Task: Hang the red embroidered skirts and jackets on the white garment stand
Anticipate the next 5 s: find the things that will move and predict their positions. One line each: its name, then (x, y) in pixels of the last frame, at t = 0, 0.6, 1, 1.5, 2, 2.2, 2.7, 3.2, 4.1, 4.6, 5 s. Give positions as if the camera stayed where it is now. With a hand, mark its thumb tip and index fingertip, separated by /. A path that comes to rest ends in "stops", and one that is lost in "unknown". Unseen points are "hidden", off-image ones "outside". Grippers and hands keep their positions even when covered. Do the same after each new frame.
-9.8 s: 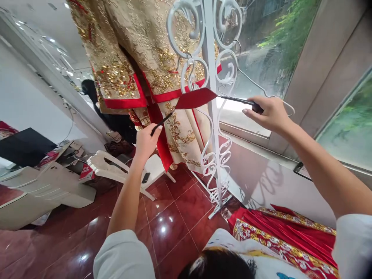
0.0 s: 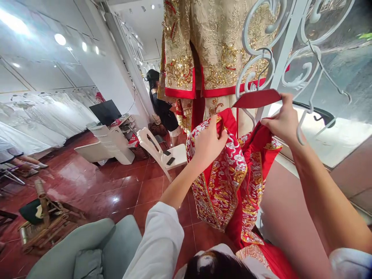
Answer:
red and black clothes hanger: (257, 98) (258, 98) (258, 97) (259, 97) (256, 98) (255, 98) (247, 99) (238, 97) (245, 97) (248, 98) (244, 98)
white wire hanger: (323, 91) (323, 91) (323, 91) (323, 91) (323, 91) (323, 91) (323, 91) (323, 91) outside outside (370, 103)
red embroidered skirt: (232, 178) (234, 177) (246, 178) (257, 173) (257, 176) (253, 176) (243, 177) (245, 180) (258, 187) (276, 188) (255, 177)
left hand: (225, 129)/(220, 119) (236, 108)/(231, 114) (235, 107)/(228, 113) (236, 108)/(226, 110) (230, 107)/(222, 110) (228, 105)/(221, 107) (230, 107)/(224, 105) (287, 103)/(315, 83) (337, 71)/(335, 71) unknown
right hand: (263, 124)/(273, 98) (288, 122)/(300, 96) (335, 137)/(342, 122) outside outside outside outside/(337, 139) outside/(336, 138) outside/(334, 137) outside/(333, 137) outside/(331, 136)

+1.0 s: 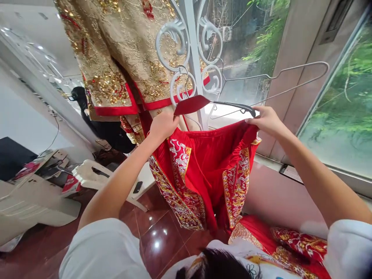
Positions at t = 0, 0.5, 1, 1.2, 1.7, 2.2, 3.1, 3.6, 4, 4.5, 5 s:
red and black clothes hanger: (192, 105) (192, 104) (189, 105) (188, 106) (182, 108) (175, 107) (179, 106) (182, 107) (180, 107) (189, 107) (189, 106)
white wire hanger: (262, 90) (262, 90) (262, 90) (262, 90) (262, 90) (262, 90) (260, 83) (253, 91) (245, 99) (238, 93) (228, 78)
red embroidered skirt: (206, 174) (212, 166) (212, 169) (209, 170) (202, 175) (204, 177) (214, 178) (225, 173) (210, 171) (211, 169) (210, 167)
left hand: (177, 116)/(174, 122) (179, 116)/(171, 120) (173, 117)/(168, 120) (170, 115)/(166, 118) (172, 117)/(167, 115) (208, 107)/(219, 90) (230, 81)/(230, 81) unknown
right hand: (245, 123)/(245, 112) (262, 107)/(260, 109) (263, 113)/(265, 111) (266, 115)/(260, 112) (260, 129)/(243, 125) (264, 128)/(242, 124) (262, 128)/(241, 124) (260, 126)/(241, 124) (261, 127)/(241, 123) (261, 102)/(255, 94) (242, 77)/(234, 68)

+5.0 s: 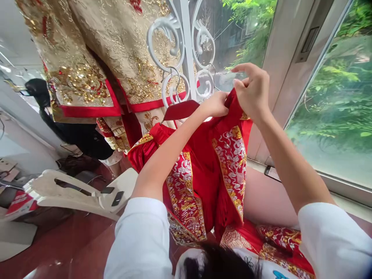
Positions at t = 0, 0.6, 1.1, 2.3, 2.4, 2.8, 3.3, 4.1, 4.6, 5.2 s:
red and black clothes hanger: (181, 110) (173, 112) (172, 110) (179, 107) (178, 106) (182, 107) stops
white wire hanger: (224, 84) (224, 107) (234, 103) (237, 101) (235, 100) (239, 111) (233, 110) stops
red embroidered skirt: (205, 174) (185, 177) (184, 176) (208, 169) (205, 169) (198, 171) (200, 170) (197, 174) (198, 162) (198, 158)
left hand: (225, 111)/(230, 108) (208, 121)/(217, 126) (208, 119)/(220, 125) (224, 108)/(226, 104) (222, 107)/(226, 99) (214, 101)/(218, 99) (176, 155)/(177, 151) (186, 158)/(183, 156) (186, 162)/(184, 161) (176, 182)/(177, 169)
right hand: (236, 84)/(229, 75) (228, 129)/(226, 119) (234, 135)/(228, 135) (254, 112)/(250, 109) (240, 116)/(239, 110) (218, 112)/(218, 106) (211, 125)/(221, 100) (212, 136)/(216, 120) (204, 177)/(204, 168) (194, 187)/(194, 192)

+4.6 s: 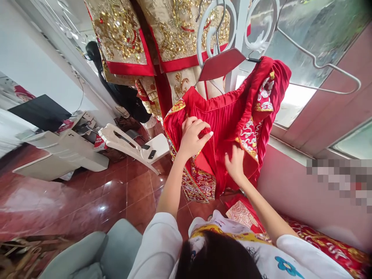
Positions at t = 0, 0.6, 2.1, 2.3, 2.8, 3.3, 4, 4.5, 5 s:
red embroidered skirt: (224, 136) (225, 132) (226, 128) (222, 130) (226, 128) (223, 128) (222, 130) (218, 131) (219, 144)
left hand: (212, 131)/(210, 131) (198, 149)/(201, 138) unknown
right hand: (227, 153)/(229, 144) (214, 160)/(214, 164) (221, 168)/(222, 175) (219, 167)/(220, 173) (216, 157)/(216, 163) (218, 160)/(217, 166) (222, 140)/(222, 144) (219, 131)/(216, 140) (249, 101)/(248, 83)

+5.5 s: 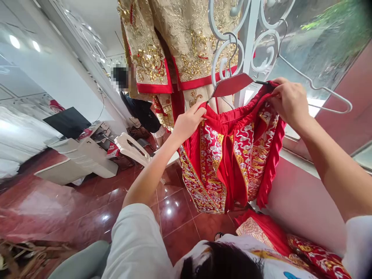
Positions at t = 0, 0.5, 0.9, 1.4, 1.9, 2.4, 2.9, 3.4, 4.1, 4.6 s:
red and black clothes hanger: (232, 85) (237, 84) (237, 84) (235, 84) (235, 83) (234, 84) (219, 89) (214, 86) (222, 87) (223, 87)
white wire hanger: (299, 84) (299, 84) (299, 84) (299, 84) (299, 84) (299, 84) (299, 84) (299, 84) (288, 78) (288, 90)
red embroidered skirt: (228, 155) (238, 148) (244, 160) (242, 153) (241, 149) (238, 152) (221, 154) (218, 151) (226, 150) (223, 151)
left hand: (201, 117)/(205, 116) (187, 80)/(188, 80) (219, 125)/(216, 117) (202, 102)/(201, 104) (204, 100)/(201, 102) (209, 100)/(208, 101) (194, 102)/(192, 104) (188, 100)/(185, 106) (191, 108)/(195, 95) (214, 144)/(210, 143)
right hand: (272, 98)/(269, 95) (317, 64)/(312, 61) (318, 68)/(321, 61) (300, 64)/(304, 53) (309, 47)/(312, 40) (301, 65)/(303, 58) (273, 83)/(278, 74) (275, 70)/(272, 62) (297, 91)/(289, 76) (253, 114)/(259, 123)

